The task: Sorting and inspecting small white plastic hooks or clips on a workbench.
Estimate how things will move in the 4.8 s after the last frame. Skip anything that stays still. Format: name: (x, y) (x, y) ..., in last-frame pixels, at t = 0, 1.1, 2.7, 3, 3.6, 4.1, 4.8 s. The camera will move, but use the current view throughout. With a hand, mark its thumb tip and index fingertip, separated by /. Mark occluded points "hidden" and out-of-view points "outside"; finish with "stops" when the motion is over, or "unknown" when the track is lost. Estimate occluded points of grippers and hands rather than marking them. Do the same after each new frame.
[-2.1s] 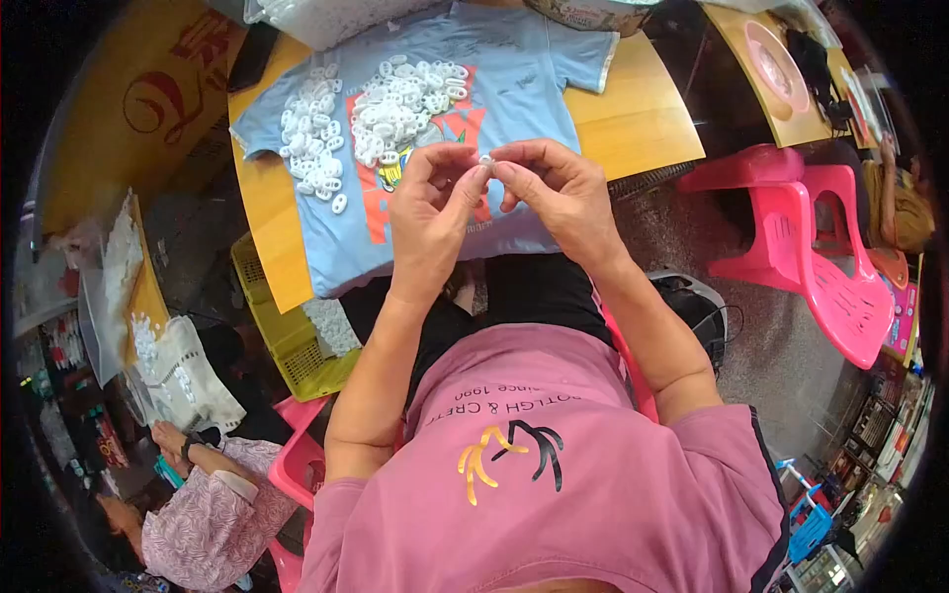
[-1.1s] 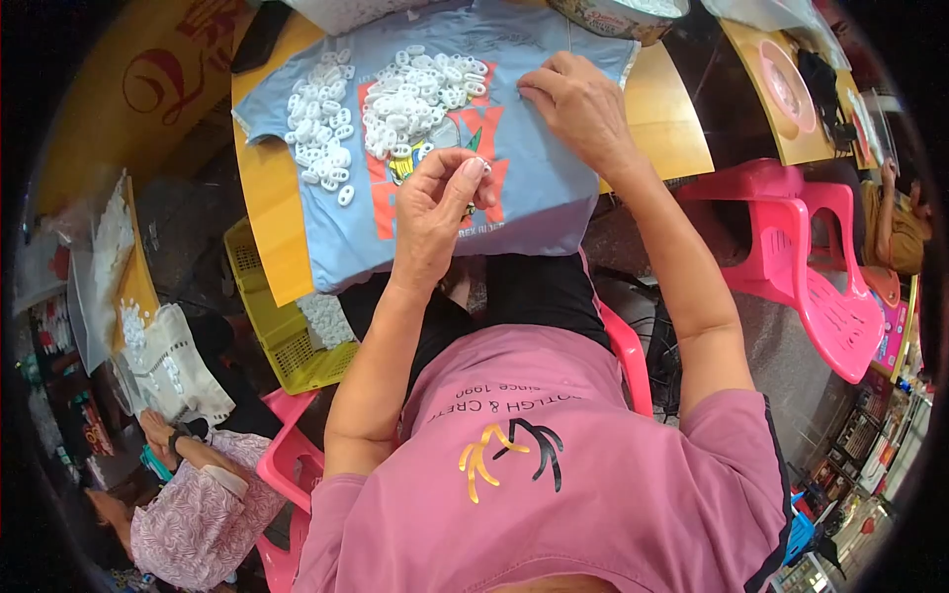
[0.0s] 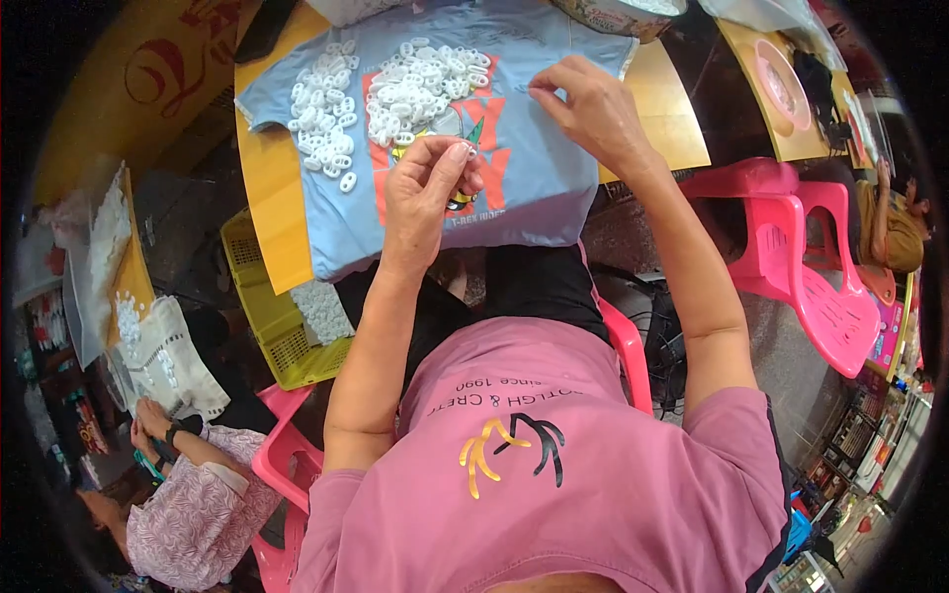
white oval plastic clip: (472, 147) (478, 149) (487, 136) (496, 139) (495, 147) (486, 153) (467, 146)
left hand: (458, 147)/(468, 149) (466, 150)/(475, 153) (482, 143)/(490, 142) (493, 148)/(495, 146) (497, 155)/(496, 154) (487, 160)/(485, 168) (467, 149)/(467, 153)
right hand: (542, 90)/(544, 82) (538, 88)/(530, 80) (523, 122)/(513, 124) (523, 129)/(508, 134) (517, 137)/(508, 139) (502, 152)/(500, 154) (482, 144)/(487, 142)

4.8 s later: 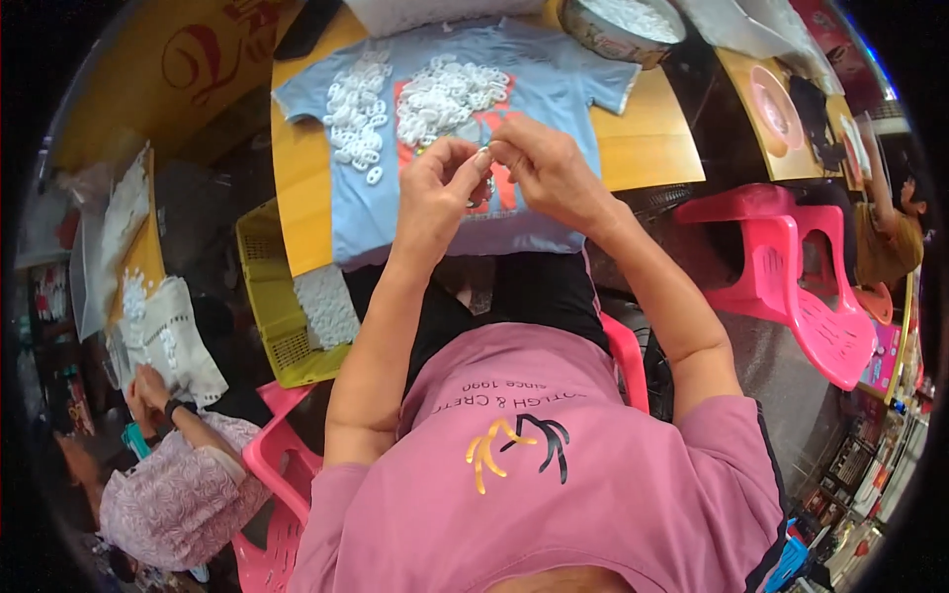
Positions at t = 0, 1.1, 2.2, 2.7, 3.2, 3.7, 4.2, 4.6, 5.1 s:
white oval plastic clip: (483, 151) (468, 194) (430, 159) (455, 145) (462, 149) (464, 152) (473, 150) (471, 161) (409, 203)
white oval plastic clip: hidden hidden (461, 143) (480, 139) (494, 136) (484, 136) (476, 144) (472, 153) hidden
left hand: (483, 154)/(483, 159) (466, 198)/(469, 201) (430, 163)/(435, 166) (455, 153)/(458, 149) (461, 156)/(463, 151) (465, 157)/(466, 158) (472, 159)/(472, 163) (464, 178)/(462, 155) (401, 212)/(446, 189)
right hand: (497, 150)/(502, 149) (479, 203)/(491, 199) (476, 142)/(452, 134) (496, 139)/(475, 124) (506, 146)/(498, 127) (501, 142)/(495, 130) (489, 160)/(487, 145) (494, 149)/(486, 136) (428, 204)/(438, 135)

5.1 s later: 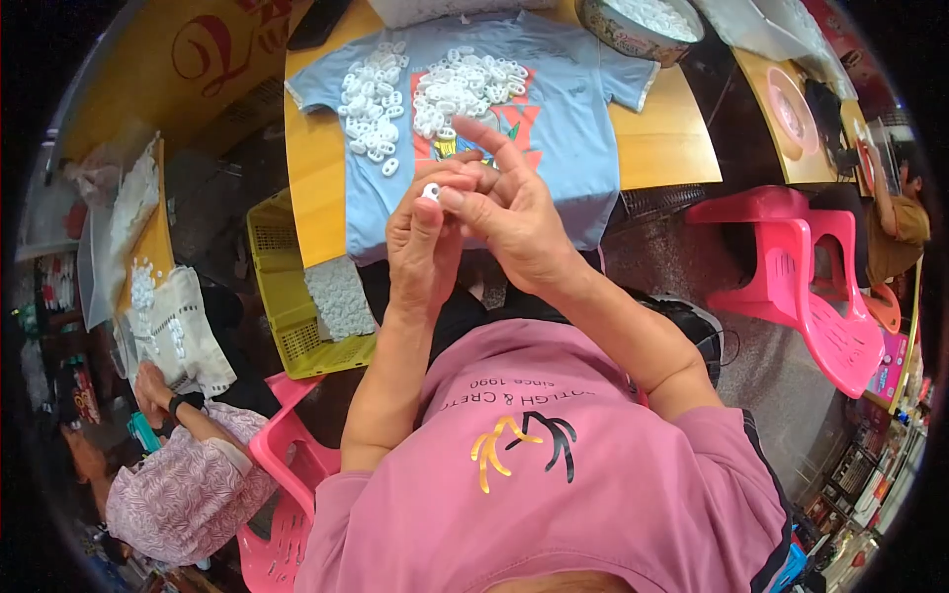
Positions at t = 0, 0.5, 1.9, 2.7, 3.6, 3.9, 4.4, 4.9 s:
white oval plastic clip: (430, 193) (383, 230) hidden hidden hidden hidden hidden hidden
white oval plastic clip: hidden hidden hidden hidden hidden hidden (534, 100) (495, 152)
left hand: (422, 201)/(468, 179) (385, 239)/(403, 206) (489, 242)/(497, 227) (511, 187)/(514, 178) (513, 87)/(511, 80) (511, 90)/(515, 86) (528, 104)/(525, 97) (500, 153)/(497, 139)
right hand: (450, 194)/(460, 125) (452, 211)/(435, 168) (590, 97)/(591, 93) (572, 99)/(578, 95) (590, 116)/(590, 110) (569, 111)/(571, 106) (571, 110)/(578, 106) (579, 92)/(570, 80)

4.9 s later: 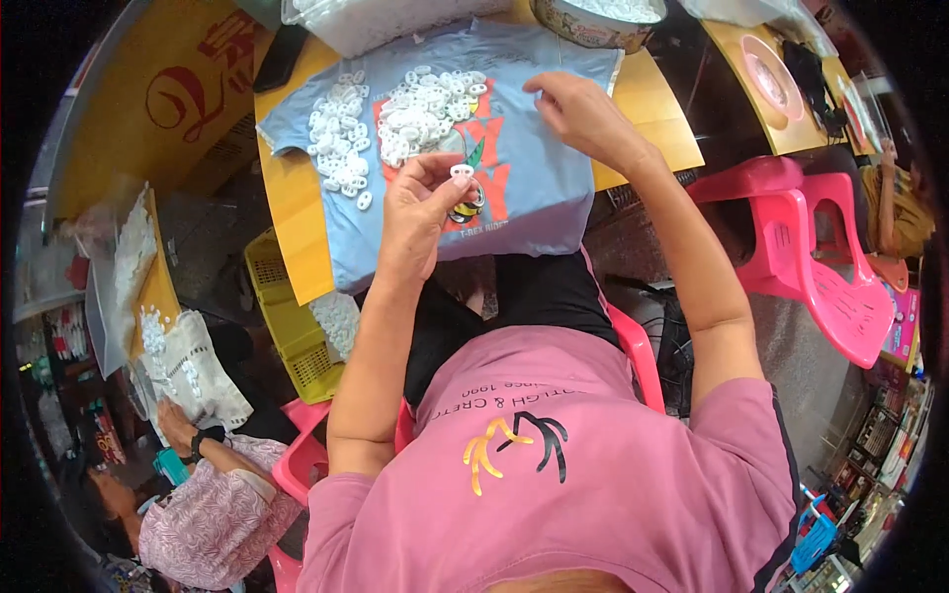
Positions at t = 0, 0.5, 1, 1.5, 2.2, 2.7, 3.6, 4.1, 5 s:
white oval plastic clip: (461, 172) (483, 163) hidden hidden (476, 154) (464, 155) hidden hidden hidden
left hand: (465, 173)/(461, 158) (484, 159)/(481, 149) (474, 169)/(473, 152) (473, 173)/(470, 156) (469, 157)/(471, 144) (457, 164)/(455, 154) (462, 147)/(456, 134) (399, 168)/(399, 148) (366, 180)/(363, 164)
right hand: (540, 95)/(530, 84) (547, 105)/(541, 102) (553, 106)/(541, 98) (562, 124)/(549, 122) (540, 139)/(521, 142) (534, 131)/(522, 129) (539, 141)/(533, 141) (540, 145)/(534, 140) (548, 149)/(540, 142)

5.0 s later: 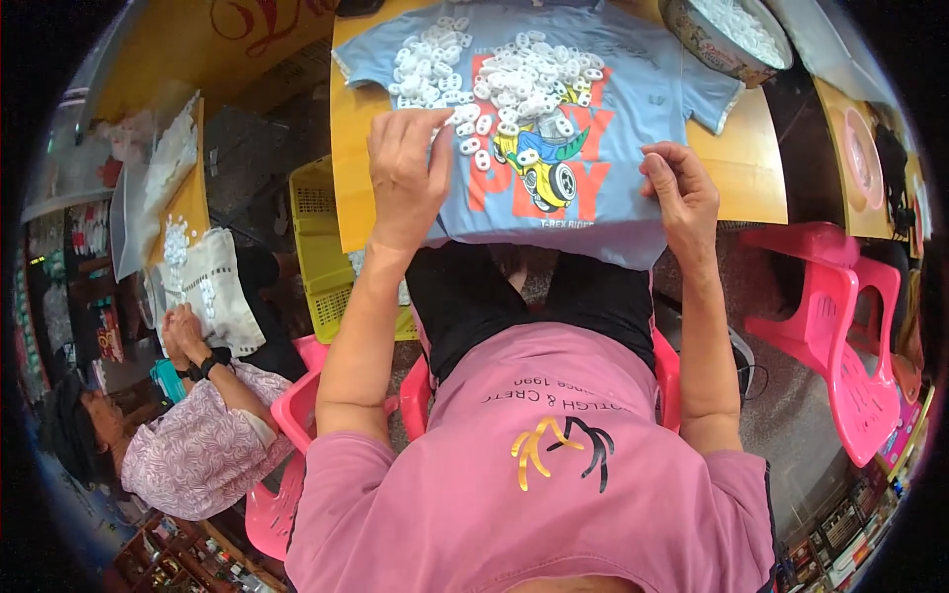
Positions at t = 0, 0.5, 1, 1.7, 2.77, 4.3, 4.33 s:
white oval plastic clip: hidden hidden hidden hidden (516, 109) (586, 157) (584, 156)
left hand: (450, 135)/(451, 117) (466, 123)/(468, 114) (479, 119)/(482, 108) (487, 114)/(484, 107) (518, 119)/(525, 102) (579, 165)/(582, 157) (579, 166)/(582, 157)
right hand: (652, 160)/(644, 150) (651, 160)/(645, 150) (650, 161)/(644, 151) (648, 161)/(642, 151) (654, 158)/(647, 148) (638, 145)/(623, 143) (638, 147)/(622, 144)

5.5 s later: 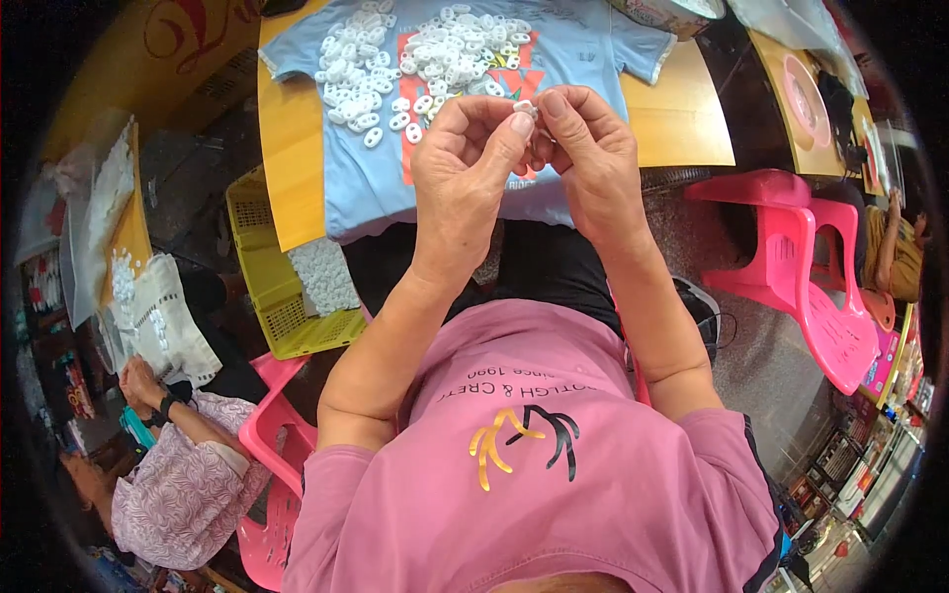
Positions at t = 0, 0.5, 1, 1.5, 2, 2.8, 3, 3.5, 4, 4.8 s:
white oval plastic clip: (525, 110) (519, 111) (514, 111) (517, 122) (528, 130) (498, 145) (471, 149) (428, 143) (449, 127) (449, 129)
white oval plastic clip: hidden hidden hidden hidden (491, 89) (491, 89) (491, 89) (480, 90) (468, 105) (451, 117)
left hand: (522, 115)/(518, 112) (521, 117)/(517, 116) (510, 115)/(509, 116) (513, 124)/(514, 125) (529, 134)/(527, 133) (496, 151)/(493, 151) (470, 154)/(469, 151) (428, 150)/(425, 150) (437, 130)/(437, 127) (443, 132)/(446, 131)
right hand: (556, 101)/(536, 106) (545, 105)/(532, 108) (543, 102)/(530, 110) (545, 124)/(550, 114) (542, 135)/(548, 133) (509, 139)/(507, 141) (481, 141)/(485, 145) (496, 93)/(506, 78) (487, 105)/(477, 90) (472, 125)/(466, 102)

